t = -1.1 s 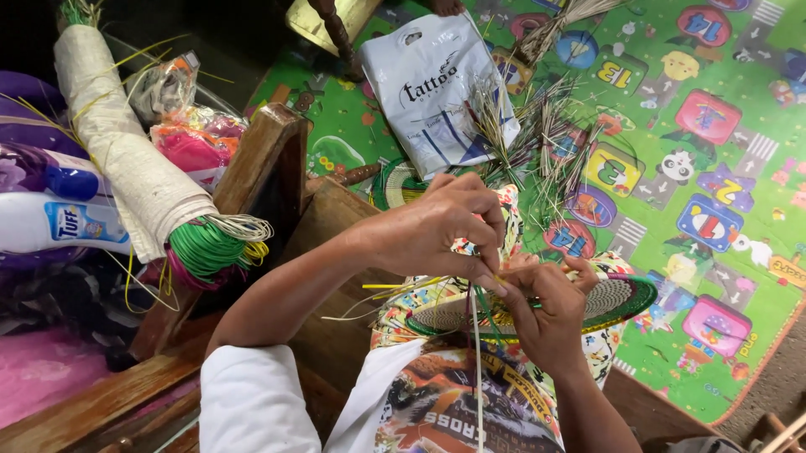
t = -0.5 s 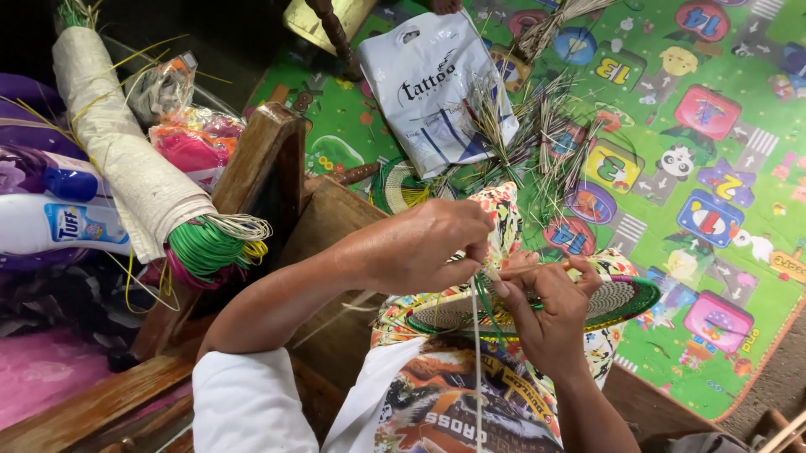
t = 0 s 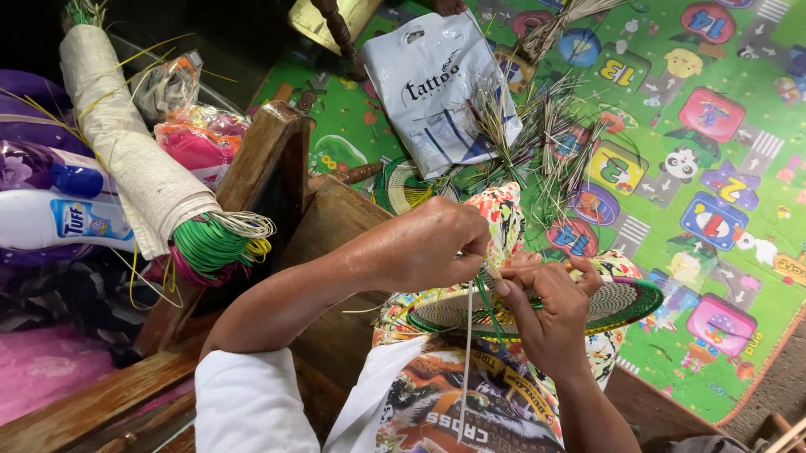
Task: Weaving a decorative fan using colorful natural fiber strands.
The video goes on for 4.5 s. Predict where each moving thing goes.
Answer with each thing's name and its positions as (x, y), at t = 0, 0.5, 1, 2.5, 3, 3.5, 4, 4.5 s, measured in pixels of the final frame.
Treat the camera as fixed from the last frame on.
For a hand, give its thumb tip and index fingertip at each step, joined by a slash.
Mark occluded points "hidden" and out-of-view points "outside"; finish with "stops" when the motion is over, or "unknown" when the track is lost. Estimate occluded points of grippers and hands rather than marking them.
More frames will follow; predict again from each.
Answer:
round woven fan with green rim: (535, 308) (537, 308) (534, 304) (538, 301) stops
thin brown weaving awl: hidden hidden hidden (544, 259) (562, 271) hidden hidden hidden
yellow fiber strand: (365, 310) (331, 310) (332, 313) (469, 241) (384, 264) hidden hidden hidden
left hand: (467, 254)/(463, 262) (468, 275)/(480, 258) (474, 253)/(471, 263) (483, 250)/(488, 229) (501, 255)/(501, 239) (492, 223)/(492, 223) stops
right hand: (498, 284)/(498, 285) (501, 286)/(511, 303) (502, 287)/(510, 303) (495, 264)/(504, 275) (510, 256)/(514, 252) (512, 268)/(502, 249) stops

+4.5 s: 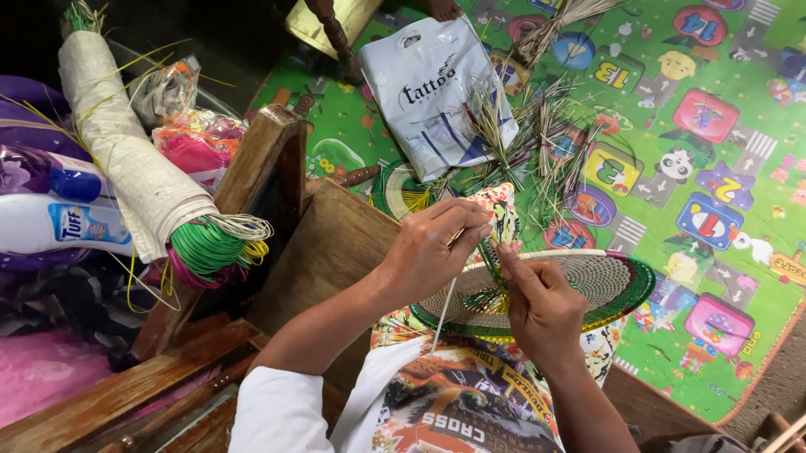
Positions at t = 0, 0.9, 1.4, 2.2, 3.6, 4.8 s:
left hand: (489, 223)/(488, 225) (475, 226)/(489, 221) (476, 249)/(477, 245) (474, 243)/(467, 240) (467, 244)/(473, 246) (465, 238)/(459, 244)
right hand: (510, 269)/(498, 247) (496, 256)/(498, 246) (487, 262)/(493, 261) (487, 262)/(490, 259) stops

